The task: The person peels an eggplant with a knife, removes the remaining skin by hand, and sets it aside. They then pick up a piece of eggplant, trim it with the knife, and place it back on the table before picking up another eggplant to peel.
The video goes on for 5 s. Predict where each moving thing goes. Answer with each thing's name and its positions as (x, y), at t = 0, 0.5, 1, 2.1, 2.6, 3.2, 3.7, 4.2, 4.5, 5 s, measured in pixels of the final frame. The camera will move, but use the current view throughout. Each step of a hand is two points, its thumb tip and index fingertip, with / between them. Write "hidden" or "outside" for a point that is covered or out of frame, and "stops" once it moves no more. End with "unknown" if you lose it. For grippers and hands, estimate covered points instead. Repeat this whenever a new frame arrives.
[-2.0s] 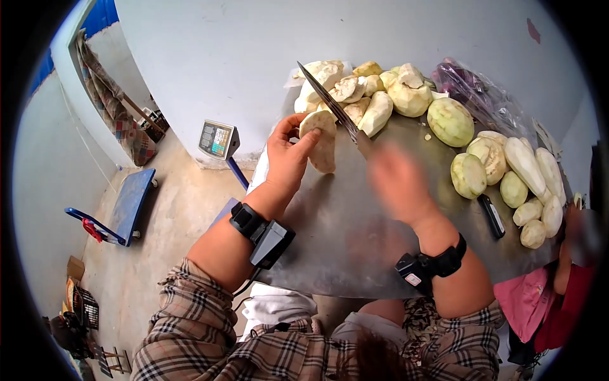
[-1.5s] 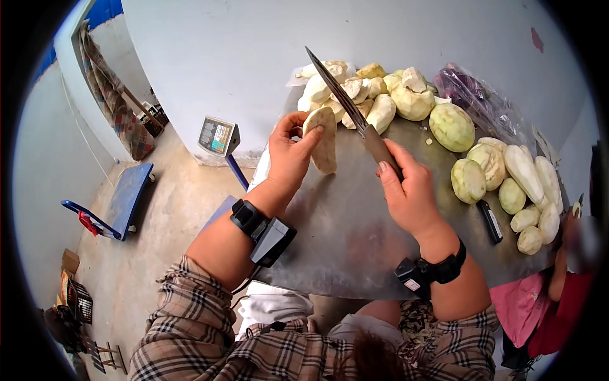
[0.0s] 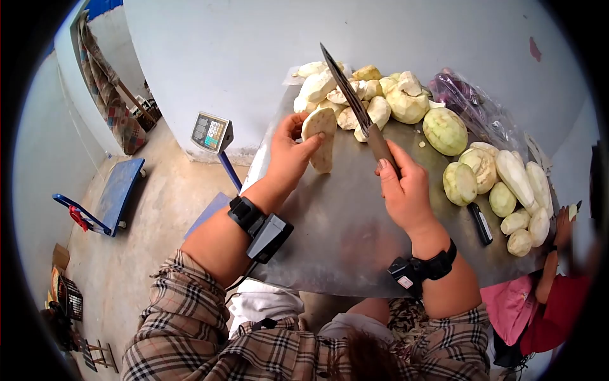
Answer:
peeled eggplant slice: (321, 139) (327, 138) (338, 155) (355, 189) (339, 179) (336, 205) (334, 216) (349, 223) (356, 242) (369, 245)
knife with brown handle: (362, 114) (400, 99) (397, 103) (411, 104) (391, 116) (342, 134) (322, 177) (345, 184) (375, 219) (407, 230)
left hand: (323, 135)/(314, 118) (336, 147)/(333, 126) (345, 155)/(346, 135) (347, 205)/(353, 171) (344, 187)/(335, 161) (339, 208)/(353, 184) (339, 218)/(342, 187) (336, 227)/(350, 203) (341, 240)/(354, 218) (355, 247)/(377, 222)
right hand: (380, 163)/(381, 145) (392, 153)/(391, 147) (388, 155)/(389, 153) (396, 148)/(397, 147) (389, 152)/(392, 143) (378, 162)/(379, 148) (365, 183)/(361, 171) (386, 197)/(385, 192) (414, 241)/(414, 220) (431, 250)/(430, 229)

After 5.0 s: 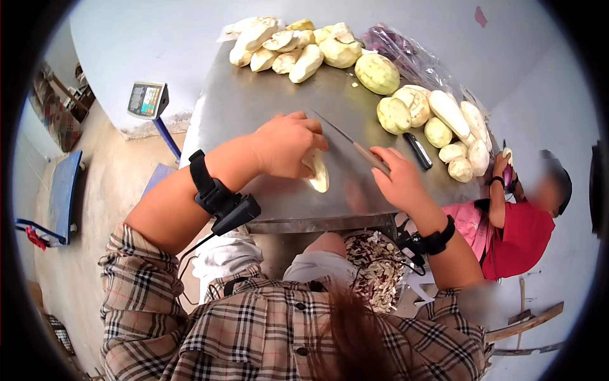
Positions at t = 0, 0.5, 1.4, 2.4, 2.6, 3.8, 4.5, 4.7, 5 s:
peeled eggplant slice: (317, 170) (312, 169) (320, 120) (297, 65) (291, 81) (306, 121) (306, 122) (310, 116) (311, 118)
knife with brown handle: (354, 143) (353, 139) (346, 137) (336, 129) stops
left hand: (304, 175)/(321, 148) (295, 176)/(319, 153) (315, 142)/(317, 106) (284, 72)/(268, 62) (277, 72)/(276, 66) (305, 90)/(308, 90) (306, 91)/(308, 90) (316, 101)/(314, 96) (318, 113)/(311, 107)
right hand: (377, 170)/(373, 151) (374, 165)/(371, 147) (366, 162)/(367, 142) (325, 85)/(321, 70) (320, 104)/(315, 94) (320, 92)/(315, 91) (321, 92)/(314, 90) (324, 87)/(319, 85) (321, 90)/(319, 84)

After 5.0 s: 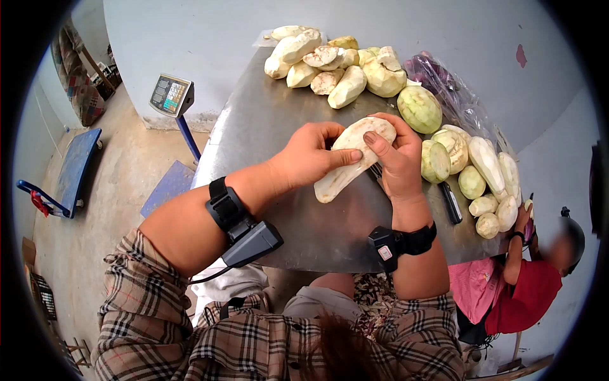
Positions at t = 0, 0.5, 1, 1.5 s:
peeled eggplant slice: (351, 160) (365, 148) (352, 117) (381, 77)
left hand: (360, 156)/(352, 145) (358, 164)/(349, 152) (332, 113)/(319, 90) (347, 144)/(342, 143)
right hand: (370, 131)/(367, 122) (384, 121)/(383, 118) (377, 127)/(367, 117) (391, 86)/(387, 83)

